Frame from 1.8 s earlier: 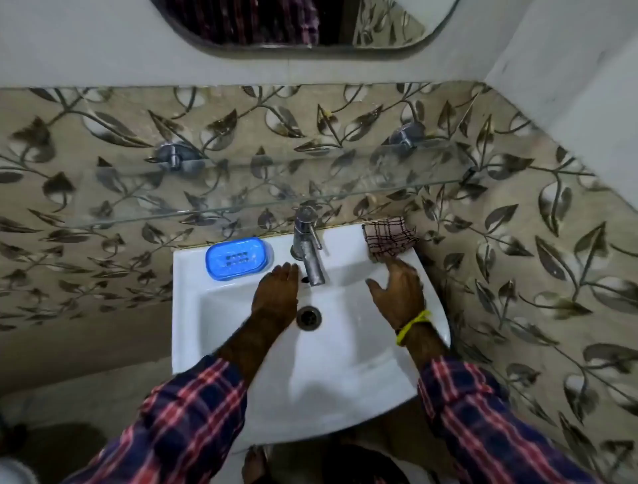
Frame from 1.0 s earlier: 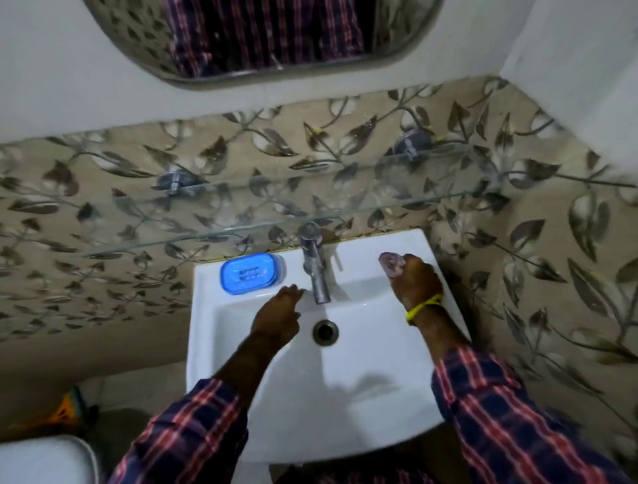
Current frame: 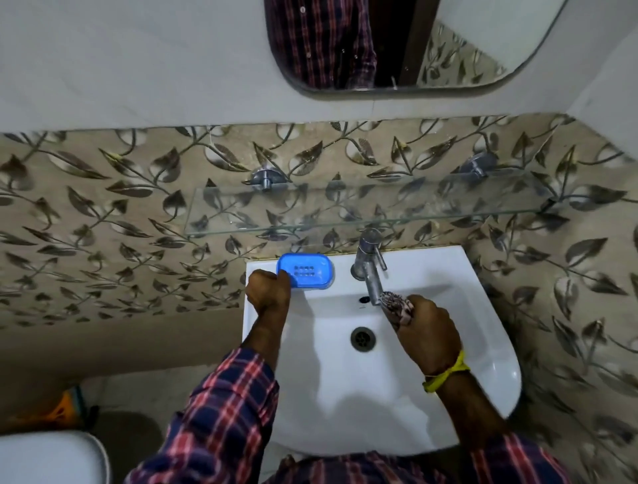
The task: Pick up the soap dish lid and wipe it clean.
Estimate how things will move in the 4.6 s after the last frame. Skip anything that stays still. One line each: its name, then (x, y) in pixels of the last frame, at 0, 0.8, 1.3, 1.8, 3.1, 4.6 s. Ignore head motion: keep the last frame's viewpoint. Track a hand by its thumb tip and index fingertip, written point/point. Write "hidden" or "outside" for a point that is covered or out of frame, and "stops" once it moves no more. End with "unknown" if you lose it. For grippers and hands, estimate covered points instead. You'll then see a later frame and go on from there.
blue slotted soap dish lid: (305, 270) (328, 313) (344, 311) (362, 321) (377, 308) (379, 288)
pink checked cloth: (397, 307) (392, 346) (432, 306) (401, 313) (413, 327) (414, 330)
left hand: (283, 272)/(280, 279) (288, 286)/(344, 285) (324, 281)/(362, 286) (344, 286)/(372, 277) (386, 279)/(399, 262) (386, 253)/(390, 242)
right hand: (395, 313)/(402, 313) (368, 325)/(364, 311) (401, 283)/(398, 278) (370, 289)/(371, 285) (396, 291)/(380, 286) (380, 324)/(379, 313)

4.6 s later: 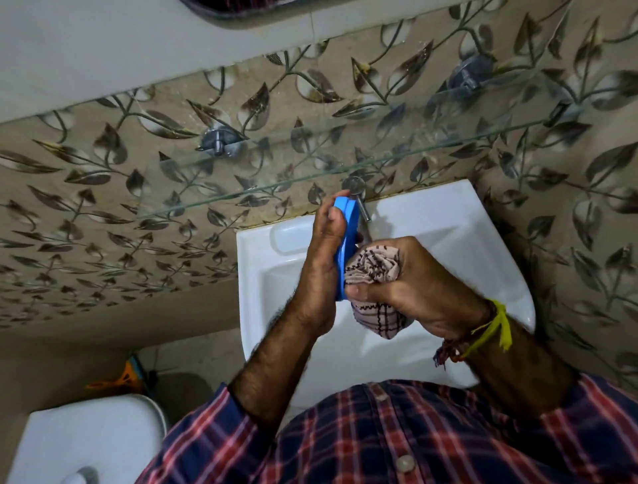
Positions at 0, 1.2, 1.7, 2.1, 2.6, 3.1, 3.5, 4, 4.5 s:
blue slotted soap dish lid: (346, 245) (348, 263) (337, 258) (334, 252) (334, 255) (334, 264) (332, 268) (329, 274) (324, 274)
pink checked cloth: (377, 289) (387, 281) (379, 289) (373, 273) (369, 290) (367, 296) (373, 294) (358, 290) (353, 299)
left hand: (342, 206)/(354, 191) (382, 276)/(358, 221) (360, 264)/(345, 209) (356, 270)/(343, 215) (360, 269)/(342, 233) (358, 281)/(339, 242) (332, 273)/(346, 236) (304, 268)/(366, 246) (289, 257)/(356, 238)
right hand: (346, 285)/(347, 273) (358, 248)/(336, 244) (346, 269)/(345, 272) (348, 244)/(330, 248) (345, 261)/(327, 266) (341, 280)/(335, 277) (345, 292)/(340, 280) (336, 295)/(330, 274) (332, 318)/(329, 298)

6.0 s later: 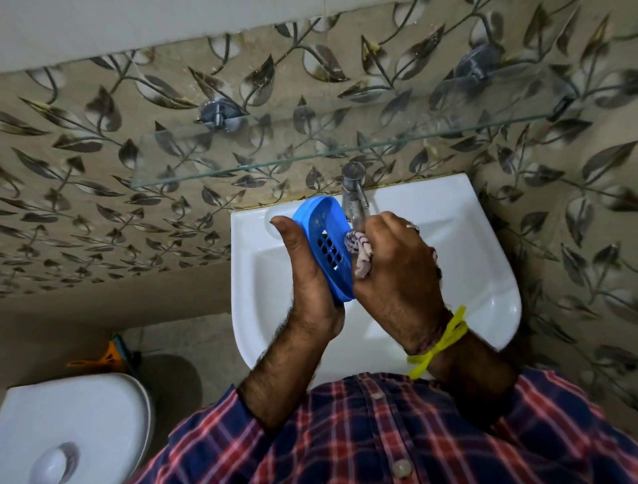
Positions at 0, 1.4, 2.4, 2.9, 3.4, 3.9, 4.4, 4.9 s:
blue slotted soap dish lid: (328, 247) (332, 266) (338, 239) (345, 235) (328, 229) (336, 233) (333, 239) (330, 238)
pink checked cloth: (361, 252) (342, 256) (363, 273) (366, 264) (359, 248) (355, 231) (350, 221) (350, 216)
left hand: (290, 221)/(363, 219) (281, 226)/(362, 228) (300, 193)/(367, 214) (306, 188)/(372, 207) (285, 181)/(359, 194) (298, 189)/(375, 197) (302, 197)/(370, 196) (292, 196)/(364, 194)
right hand: (365, 255)/(367, 243) (334, 259)/(329, 247) (359, 274)/(358, 267) (350, 269)/(360, 253) (347, 249)/(354, 242) (342, 230)/(356, 224) (334, 214)/(343, 205) (340, 215)/(346, 202)

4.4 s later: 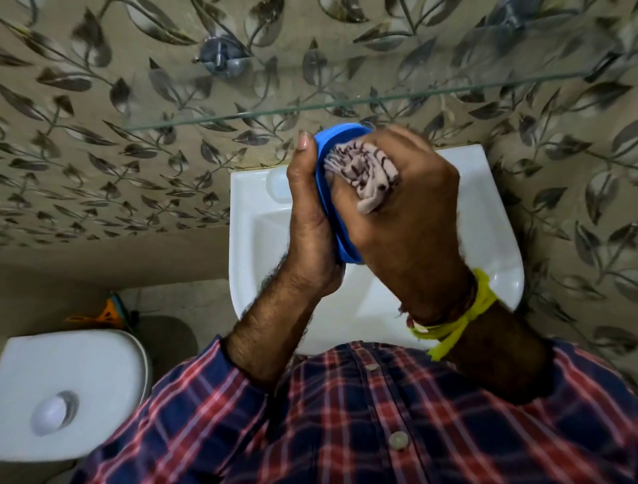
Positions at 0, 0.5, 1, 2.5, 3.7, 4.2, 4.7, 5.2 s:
blue slotted soap dish lid: (342, 193) (338, 192) (345, 207) (348, 212) (341, 244) (325, 245) (301, 248) (295, 253)
pink checked cloth: (362, 173) (362, 168) (366, 169) (368, 239) (411, 206) (358, 248) (335, 268) (361, 246)
left hand: (310, 144)/(387, 145) (300, 142)/(379, 143) (307, 154)/(379, 156) (331, 165)/(372, 182) (343, 257)/(320, 246) (329, 250)/(308, 257) (312, 256)/(292, 262) (304, 254)/(277, 262)
right hand: (346, 163)/(355, 154) (351, 165)/(359, 153) (361, 159)/(367, 154) (354, 243)/(359, 238) (381, 228)/(382, 201) (352, 242)/(339, 218) (332, 247)/(315, 232) (341, 248)/(335, 214)

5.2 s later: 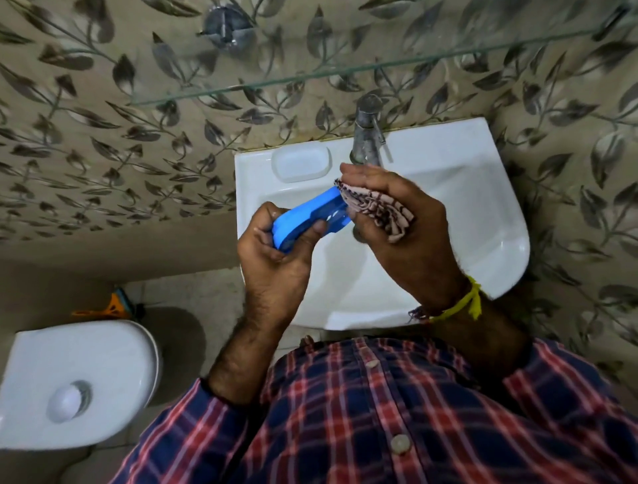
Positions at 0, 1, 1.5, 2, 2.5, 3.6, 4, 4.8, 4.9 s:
blue slotted soap dish lid: (312, 219) (323, 207) (338, 198) (341, 197) (334, 203) (335, 208) (343, 209) (340, 212) (342, 215)
pink checked cloth: (377, 209) (354, 226) (396, 198) (393, 189) (381, 210) (367, 216) (382, 214) (396, 204) (394, 201)
left hand: (320, 221)/(295, 227) (330, 209)/(330, 215) (345, 204)/(325, 211) (351, 212)/(334, 205) (346, 203)/(329, 207) (351, 223)/(351, 199) (343, 217)/(335, 214) (342, 223)/(328, 213) (347, 228)/(338, 210)
right hand: (357, 212)/(351, 178) (352, 197)/(328, 195) (378, 190)/(370, 168) (382, 183)/(379, 157) (372, 199)/(357, 173) (373, 201)/(354, 185) (389, 204)/(375, 186) (387, 207)/(377, 180) (387, 203)/(375, 179)

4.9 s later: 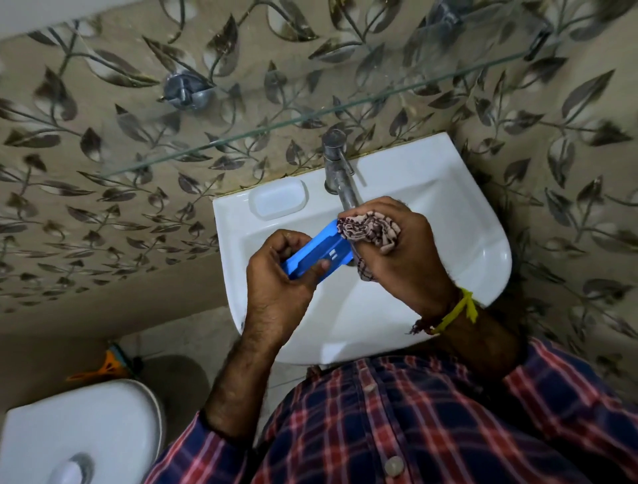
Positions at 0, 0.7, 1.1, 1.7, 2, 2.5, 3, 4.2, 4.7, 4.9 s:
blue slotted soap dish lid: (320, 252) (321, 248) (314, 250) (310, 237) (319, 249) (317, 250) (323, 247) (302, 213) (301, 213) (288, 205)
pink checked cloth: (368, 234) (360, 231) (361, 225) (379, 235) (350, 239) (325, 223) (330, 229) (327, 250) (343, 244) (332, 258)
left hand: (327, 263)/(315, 250) (324, 250)/(315, 249) (317, 253)/(306, 249) (306, 225)/(291, 218) (271, 220)/(320, 210) (278, 209)/(326, 204) (280, 203)/(336, 202) (258, 177)/(324, 190) (251, 173)/(314, 184) (239, 169)/(307, 177)
right hand: (362, 236)/(346, 215) (361, 233)/(342, 215) (360, 230)/(338, 207) (359, 228)/(361, 205) (327, 243)/(334, 225) (322, 226)/(309, 208) (328, 228)/(313, 215) (333, 246)/(310, 238) (357, 250)/(332, 236) (340, 257)/(317, 245)

